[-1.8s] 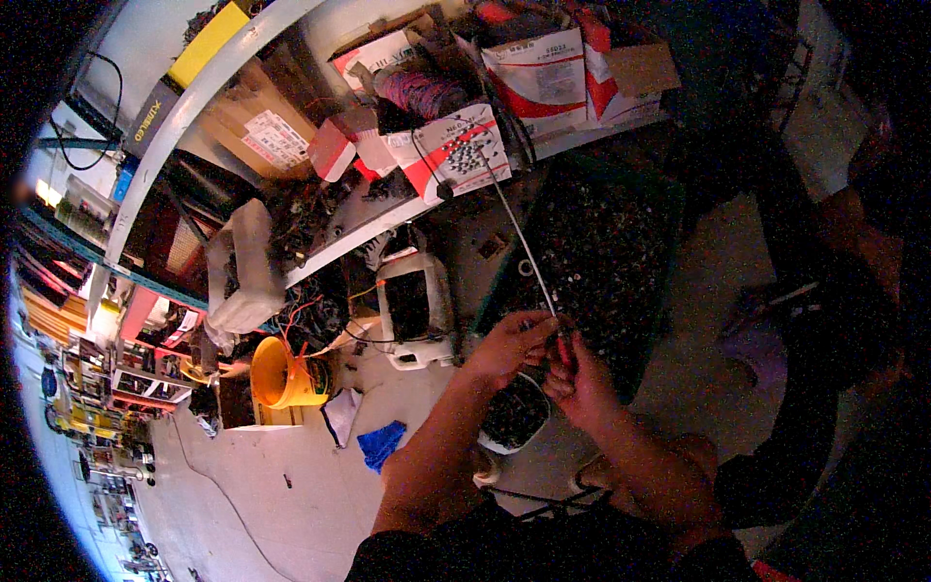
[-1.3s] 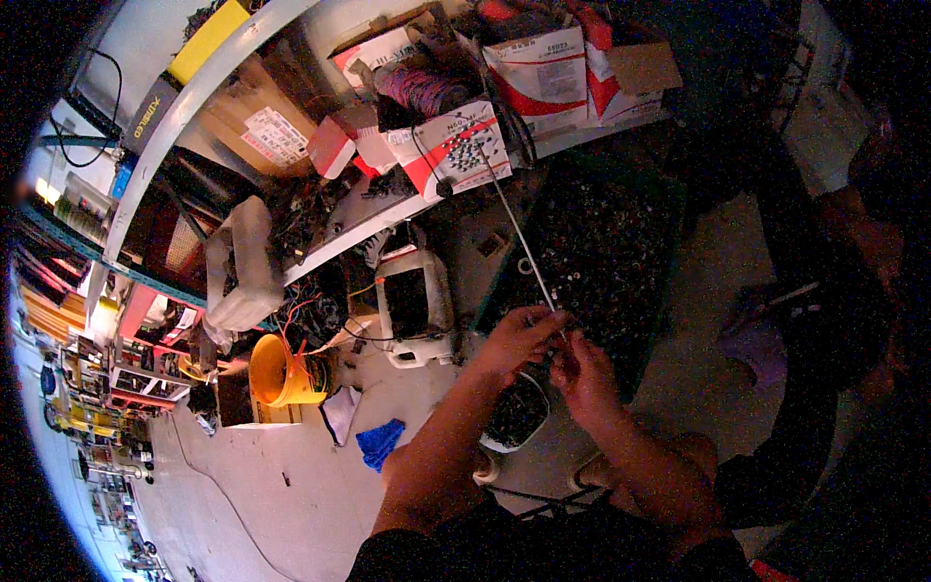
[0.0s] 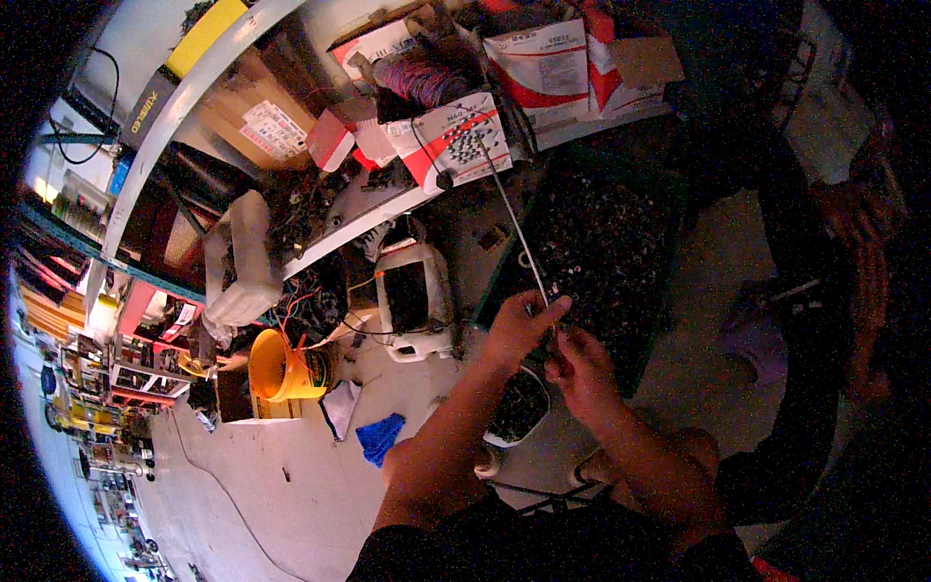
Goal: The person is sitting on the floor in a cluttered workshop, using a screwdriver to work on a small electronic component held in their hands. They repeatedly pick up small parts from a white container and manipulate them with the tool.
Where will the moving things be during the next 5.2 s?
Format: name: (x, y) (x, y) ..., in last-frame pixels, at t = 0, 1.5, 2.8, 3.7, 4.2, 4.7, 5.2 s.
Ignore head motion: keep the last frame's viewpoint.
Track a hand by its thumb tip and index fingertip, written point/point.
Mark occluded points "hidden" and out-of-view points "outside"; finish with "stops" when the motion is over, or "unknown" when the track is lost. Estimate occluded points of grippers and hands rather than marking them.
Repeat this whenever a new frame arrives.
long red-handled screwdriver: (529, 255) (531, 253) (531, 252) (529, 251) (535, 250) (540, 251) (555, 262)
handful of small metal screws: (531, 310) (526, 310) (523, 310) (524, 307) (505, 298) (480, 286) (455, 276)
left hand: (566, 303)/(559, 316) (556, 307)/(561, 309) (556, 303)/(559, 311) (529, 278)/(545, 296) (500, 279)/(510, 272) (484, 269)/(488, 263) (439, 243)/(450, 245)
right hand: (567, 330)/(558, 335) (579, 323)/(562, 336) (577, 325)/(562, 333) (575, 329)/(558, 333) (574, 322)/(564, 321) (569, 317)/(566, 313) (599, 327)/(584, 333)

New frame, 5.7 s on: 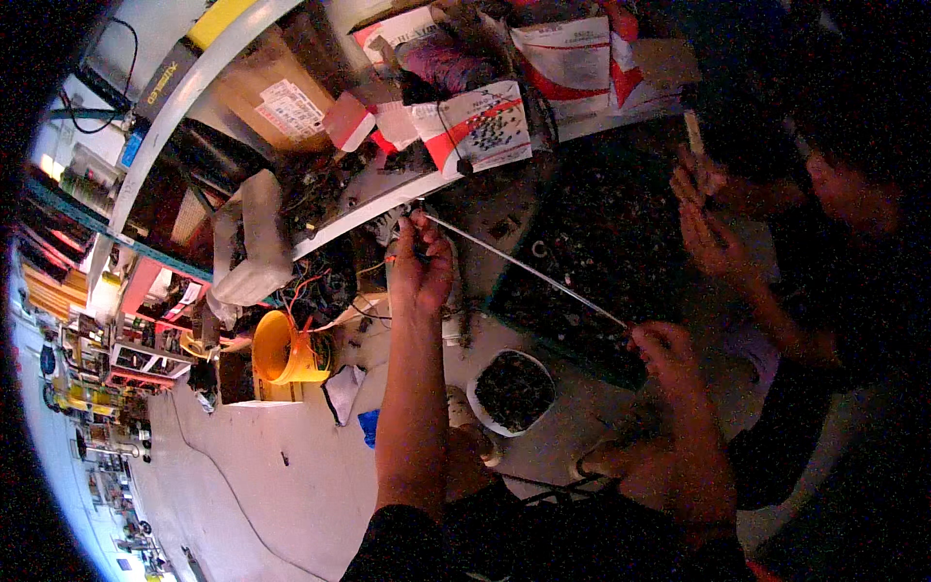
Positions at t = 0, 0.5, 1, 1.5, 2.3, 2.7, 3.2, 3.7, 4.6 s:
long red-handled screwdriver: (544, 278) (546, 288) (540, 289) (561, 268) (562, 256) (561, 256) (570, 256) (553, 279) (560, 207)
handful of small metal screws: (422, 252) (419, 253) (439, 242) hidden hidden hidden hidden (530, 298) (548, 297)
left hand: (401, 219)/(419, 219) (394, 218)/(409, 218) (434, 212)/(438, 208) (502, 153)/(514, 160) (508, 137)/(521, 142) (509, 137)/(521, 143) (542, 205)/(552, 218) (529, 279)/(539, 278) (539, 269)/(561, 264)
right hand: (636, 330)/(633, 340) (644, 333)/(642, 348) (618, 361)/(619, 363) (587, 364)/(585, 379) (585, 338)/(581, 357) (582, 338)/(576, 356) (598, 318)/(582, 336) (585, 334)/(571, 348) (585, 329)/(589, 323)

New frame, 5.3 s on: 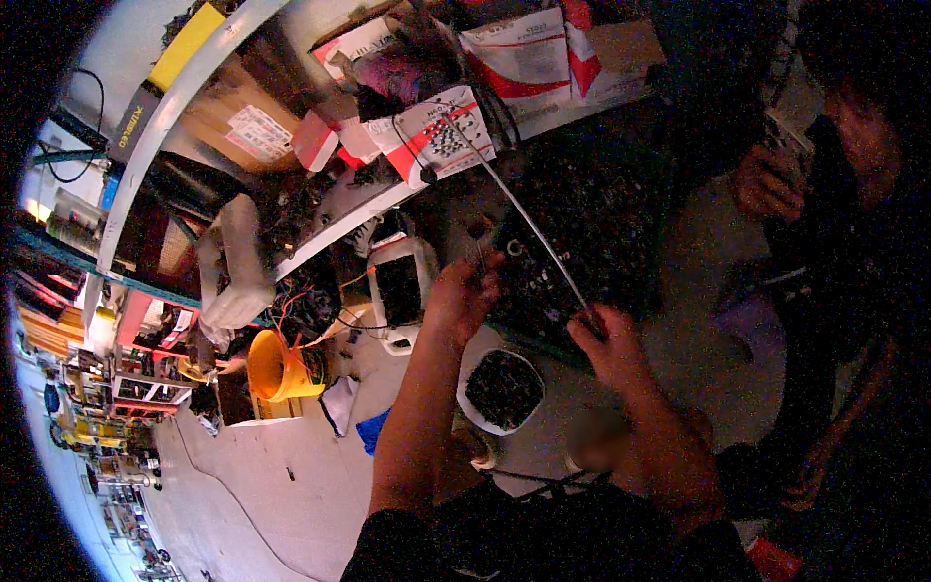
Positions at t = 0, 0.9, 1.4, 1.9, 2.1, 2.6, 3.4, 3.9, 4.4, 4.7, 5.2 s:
long red-handled screwdriver: (535, 231) (508, 289) (511, 289) (514, 284) (521, 269) (540, 249) (533, 245) (535, 248) (528, 250) (531, 251) (523, 258)
handful of small metal screws: (479, 276) (402, 256) (404, 255) (423, 242) hidden hidden hidden hidden (524, 296) (524, 293) (513, 304)
left hand: (471, 258)/(484, 253) (385, 223)/(392, 221) (388, 224)/(394, 220) (405, 215)/(414, 212) (428, 190)/(437, 187) (471, 147)/(478, 151) (469, 140)/(474, 145) (517, 224)/(533, 231) (551, 283)/(557, 298) (558, 282)/(560, 297) (543, 294)/(549, 300)
right hand: (570, 325)/(576, 322) (595, 341)/(607, 364) (597, 338)/(609, 364) (588, 346)/(595, 360) (587, 343)/(591, 358) (588, 330)/(587, 347) (570, 318)/(570, 337) (568, 325)/(566, 331) (572, 316)/(566, 325) (565, 329)/(566, 329) (560, 327)/(556, 329)

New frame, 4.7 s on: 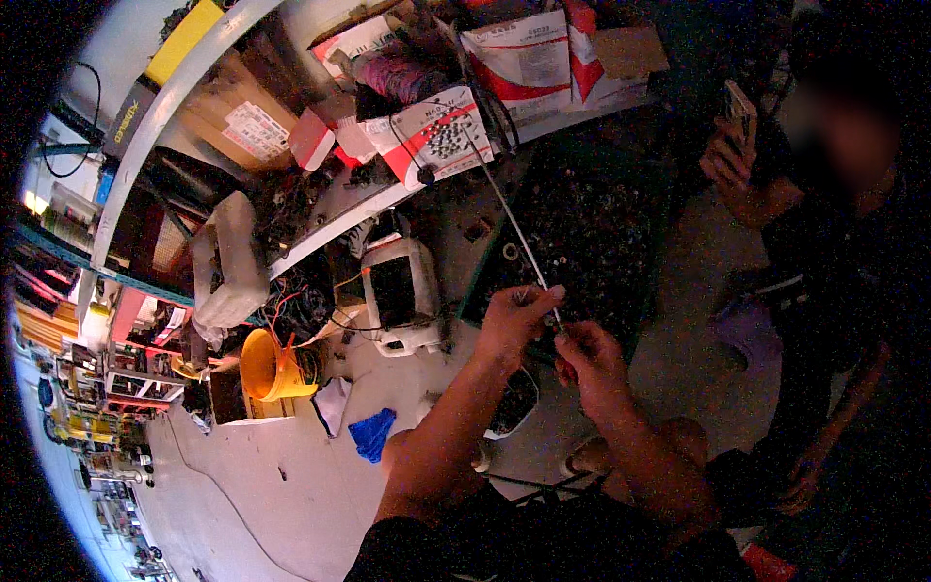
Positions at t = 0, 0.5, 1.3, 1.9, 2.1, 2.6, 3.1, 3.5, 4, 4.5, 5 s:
handful of small metal screws: (521, 298) (510, 310) (506, 305) (502, 306) (502, 303) (499, 303) (505, 298) stops
left hand: (555, 289)/(557, 303) (540, 300)/(546, 306) (544, 297)/(538, 311) (534, 296)/(544, 304) (540, 295)/(536, 307) (529, 295)/(542, 304) (536, 287)/(542, 301) (536, 287)/(541, 299) (530, 284)/(544, 295) (534, 285)/(535, 299) (538, 289)/(535, 299)
right hand: (562, 336)/(562, 335) (557, 333)/(552, 335) (553, 335)/(545, 333) (559, 331)/(542, 336) (547, 335)/(538, 338) (561, 331)/(539, 335) (554, 330)/(542, 336) (562, 323)/(542, 337) (563, 325)/(544, 324) stops

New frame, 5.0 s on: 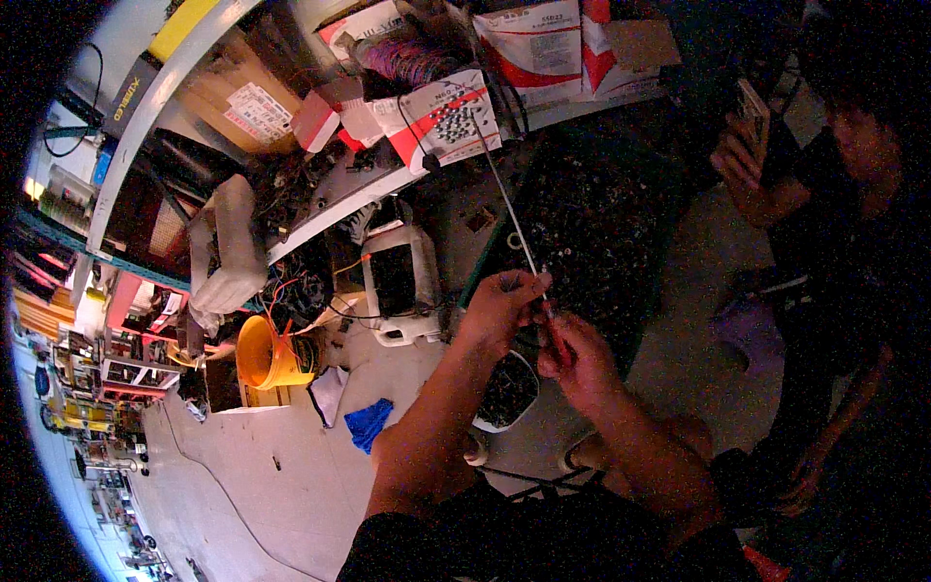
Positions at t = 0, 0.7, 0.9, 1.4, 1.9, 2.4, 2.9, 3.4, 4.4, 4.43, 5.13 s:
long red-handled screwdriver: (524, 243) (526, 245) (525, 244) (525, 242) (525, 243) (525, 243) (514, 243) (507, 246) stops
left hand: (546, 278)/(543, 289) (543, 278)/(544, 291) (541, 275)/(544, 290) (540, 271)/(541, 288) (540, 272)/(541, 288) (539, 270)/(541, 284) (527, 279)/(532, 286) (522, 279)/(528, 288) (518, 279)/(524, 291) (517, 279)/(522, 290) (505, 277)/(519, 283)
right hand: (562, 319)/(545, 320) (557, 328)/(544, 324) (557, 326)/(543, 323) (558, 321)/(541, 317) (557, 321)/(540, 316) (557, 322)/(541, 315) (517, 360)/(533, 313) (528, 343)/(522, 335) (545, 323)/(522, 329) stops

